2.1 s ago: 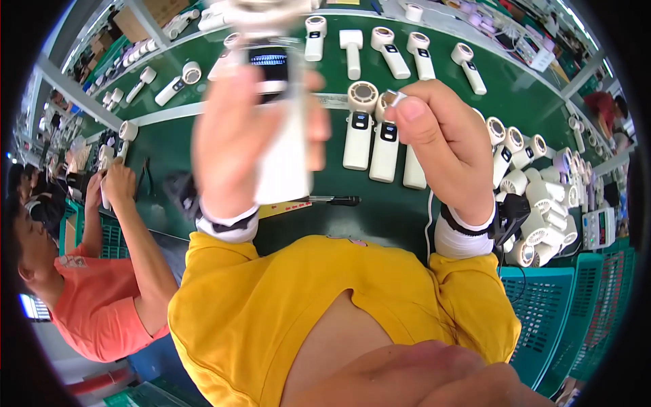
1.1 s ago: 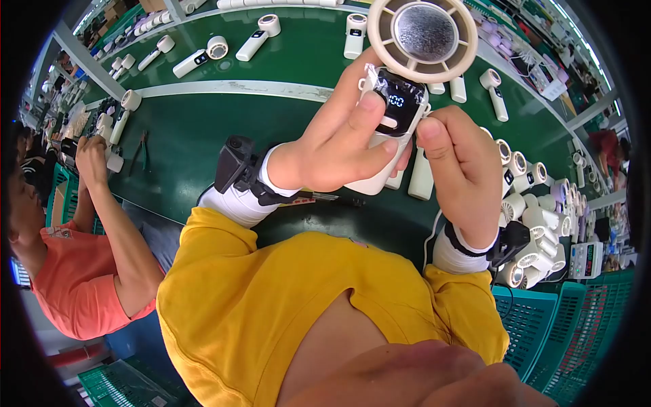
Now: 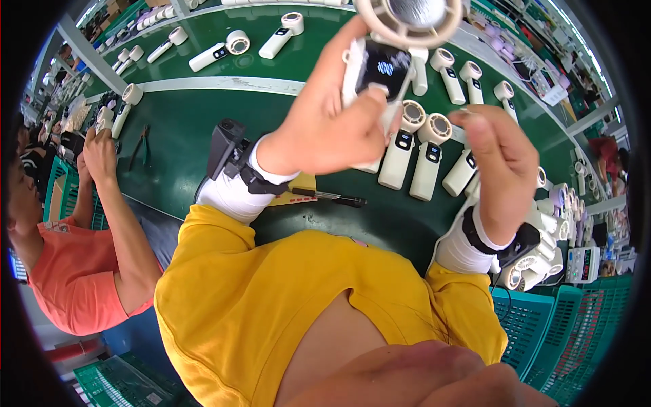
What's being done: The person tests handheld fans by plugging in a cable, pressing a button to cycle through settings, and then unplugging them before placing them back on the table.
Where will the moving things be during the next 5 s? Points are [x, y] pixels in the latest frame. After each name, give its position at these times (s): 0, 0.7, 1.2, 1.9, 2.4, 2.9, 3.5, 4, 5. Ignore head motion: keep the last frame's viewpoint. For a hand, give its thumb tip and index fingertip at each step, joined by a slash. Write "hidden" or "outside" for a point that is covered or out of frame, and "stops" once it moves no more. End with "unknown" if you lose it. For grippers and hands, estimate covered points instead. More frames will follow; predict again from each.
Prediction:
white handheld fan: [384, 71] [180, 115] stops
white handheld fan: [370, 163] [370, 163] [370, 163] [392, 121] [433, 85] [455, 121] [452, 121] [530, 135] [476, 73]
white charging cable: [458, 114] [554, 128] [501, 228] [522, 222] [468, 203] [448, 205] [456, 203] [463, 215] [445, 219]
left hand: [388, 89]/[393, 39] [181, 117]/[172, 119] [280, 162]/[282, 150] [394, 135]/[372, 120] [413, 125]/[396, 99] [421, 170]/[417, 123] [421, 181]/[416, 162] [422, 178]/[426, 132] [374, 92]/[391, 87]
right hand: [468, 125]/[456, 122] [563, 134]/[544, 113] [579, 126]/[569, 124] [602, 168]/[586, 141] [532, 96]/[515, 84] [531, 101]/[507, 73] [519, 102]/[486, 65] [519, 110]/[488, 76] [431, 119]/[425, 126]

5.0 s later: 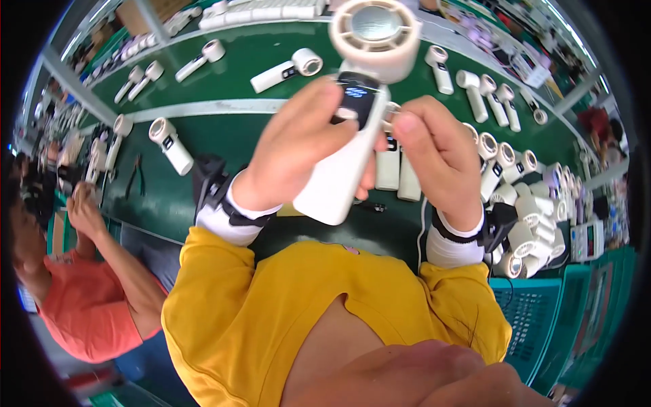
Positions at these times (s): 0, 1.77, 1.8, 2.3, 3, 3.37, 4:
white handheld fan: [354, 112] [330, 41] [347, 42] [431, 80] [439, 81] stops
white handheld fan: [388, 155] [388, 155] [388, 155] [388, 155] [373, 121] [401, 122] [396, 109]
white charging cable: [423, 219] [564, 136] [529, 184] [542, 210] [521, 91] [443, 198] [448, 215]
left hand: [340, 110]/[356, 102] [330, 61]/[330, 46] [353, 63]/[352, 49] [434, 97]/[424, 88] [364, 151]/[352, 141] [385, 167]/[372, 144] [336, 134]/[369, 118]
right hand: [397, 127]/[393, 133] [570, 139]/[558, 130] [576, 142]/[564, 132] [611, 191]/[591, 175] [542, 93]/[519, 85] [463, 75]/[441, 59] [461, 88]/[450, 79]

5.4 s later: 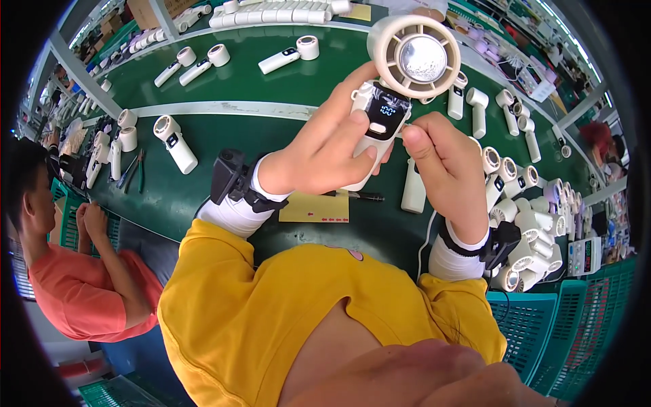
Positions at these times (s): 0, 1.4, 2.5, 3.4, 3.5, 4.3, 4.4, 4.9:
white handheld fan: [392, 105] [327, 81] [176, 138] stops
white handheld fan: [414, 183] [414, 183] [417, 157] [385, 149] [379, 155] [154, 237] [260, 70] [387, 110]
white charging cable: [428, 229] [441, 224] [491, 245] [421, 215] [444, 221] [437, 226] [443, 231] [437, 221]
left hand: [363, 141]/[390, 98] [326, 99]/[342, 61] [424, 182]/[414, 168] [382, 183]/[377, 139] [383, 187]/[375, 148] [198, 242]/[197, 126] [264, 84]/[303, 63] [371, 120]/[401, 101]
right hand: [409, 135]/[412, 142] [456, 119]/[445, 123] [583, 169]/[566, 150] [459, 106]/[422, 88] [446, 121]/[433, 93] [414, 122]/[407, 115] [417, 125]/[410, 122] [422, 149]/[424, 159]

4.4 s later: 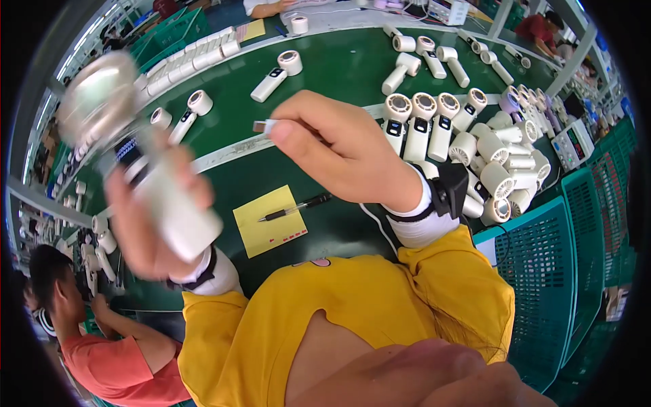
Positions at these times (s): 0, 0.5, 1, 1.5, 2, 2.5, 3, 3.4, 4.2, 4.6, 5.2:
white handheld fan: [142, 163] [257, 131] [262, 119] [134, 160] [231, 88] [285, 82] stops
white handheld fan: [401, 72] [401, 72] [401, 72] [401, 72] [401, 72] [401, 72] [401, 72] [411, 31] [220, 150] [252, 183] [244, 199]
white handheld fan: [276, 75] [276, 75] [276, 75] [276, 75] [276, 75] [276, 75] [276, 75] [276, 75] [276, 75] [368, 55] [321, 43]
white charging cable: [368, 213] [353, 207] [340, 215] [368, 199] [363, 209] [371, 171] [314, 193] [302, 203] [293, 213] [293, 228] [287, 247]
left hand: [140, 179]/[169, 137] [241, 151]/[271, 112] [261, 162]/[240, 87] [132, 168]/[150, 123] [243, 100]/[242, 93] [305, 69]/[297, 63] [292, 160]/[299, 154] [286, 170]/[294, 165] [245, 167]/[244, 146] [256, 208]/[249, 176] [248, 215]/[245, 194]
right hand: [286, 129]/[285, 128] [304, 147]/[317, 153] [283, 135]/[297, 141] [314, 112]/[319, 118] [291, 157]/[301, 150] [321, 95]/[331, 95] [407, 57]/[412, 61] [426, 53]/[430, 51] [281, 85]/[284, 74] [352, 57]/[362, 56] [309, 54]/[308, 52]

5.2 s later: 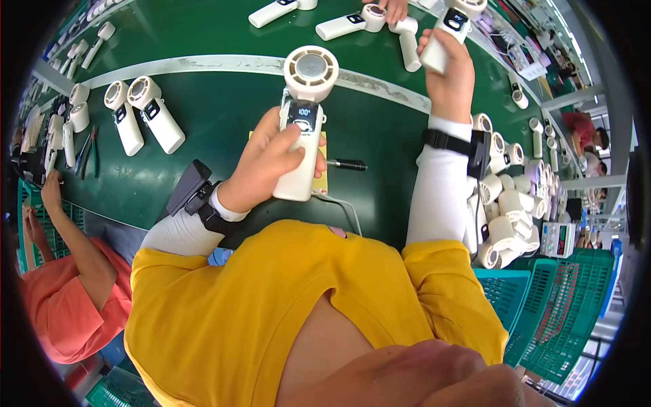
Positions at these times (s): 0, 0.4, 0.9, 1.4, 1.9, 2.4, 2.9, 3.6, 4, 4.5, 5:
white handheld fan: [407, 43] [407, 43] [407, 43] [407, 43] [407, 43] [407, 43] [407, 43] [463, 62] [468, 65] [547, 142] [547, 142]
white handheld fan: [303, 122] [317, 121] [319, 127] [315, 125] [313, 125] [315, 126] [311, 128] [288, 136] [288, 133] [321, 124] [373, 72]
white handheld fan: [451, 31] [414, 111] [383, 123] [375, 125] [370, 125] [382, 116] [377, 104] [362, 113] stops
white charging cable: [331, 199] [342, 204] [331, 211] [329, 211] [325, 207] [326, 208] [330, 208] [321, 194] [322, 192] [338, 180] [356, 166]
left hand: [305, 143]/[308, 118] [318, 148]/[320, 122] [318, 158]/[322, 126] [317, 160]/[318, 125] [314, 156]/[314, 126] [313, 153]/[316, 126] [312, 153]/[316, 123] [299, 148]/[308, 123] [299, 146]/[310, 120] [332, 136]/[331, 112] [368, 64]/[384, 67]
right hand: [439, 32]/[435, 28] [414, 122]/[393, 110] [381, 139]/[365, 123] [372, 139]/[358, 126] [367, 137]/[351, 128] [384, 120]/[369, 121] [378, 101]/[380, 120] [455, 90]/[461, 84] [458, 92]/[466, 88] [454, 43]/[454, 55] [405, 45]/[375, 45]

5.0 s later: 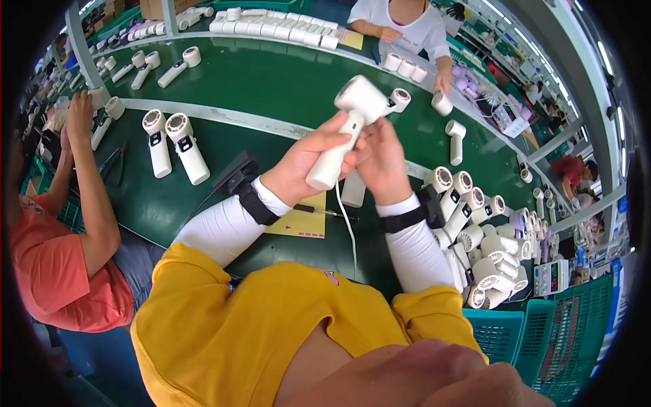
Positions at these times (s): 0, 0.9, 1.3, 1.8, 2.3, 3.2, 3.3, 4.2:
white handheld fan: [347, 130] [424, 143] [439, 158] [409, 161] [168, 343] [406, 148] [404, 146] [285, 111]
white charging cable: [343, 209] [418, 209] [414, 240] [404, 261] [413, 266] [412, 249] [411, 248] [448, 149]
left hand: [349, 128]/[362, 131] [396, 176]/[383, 160] [393, 190]/[382, 156] [381, 159]/[398, 159] [165, 184]/[222, 93] [375, 183]/[388, 109] [373, 181]/[386, 108] [293, 126]/[294, 102]
right hand: [380, 114]/[358, 115] [467, 123]/[444, 96] [488, 138]/[469, 112] [453, 135]/[451, 114] [412, 158]/[414, 143] [409, 175]/[398, 193] [408, 173]/[396, 191] [454, 154]/[444, 157]

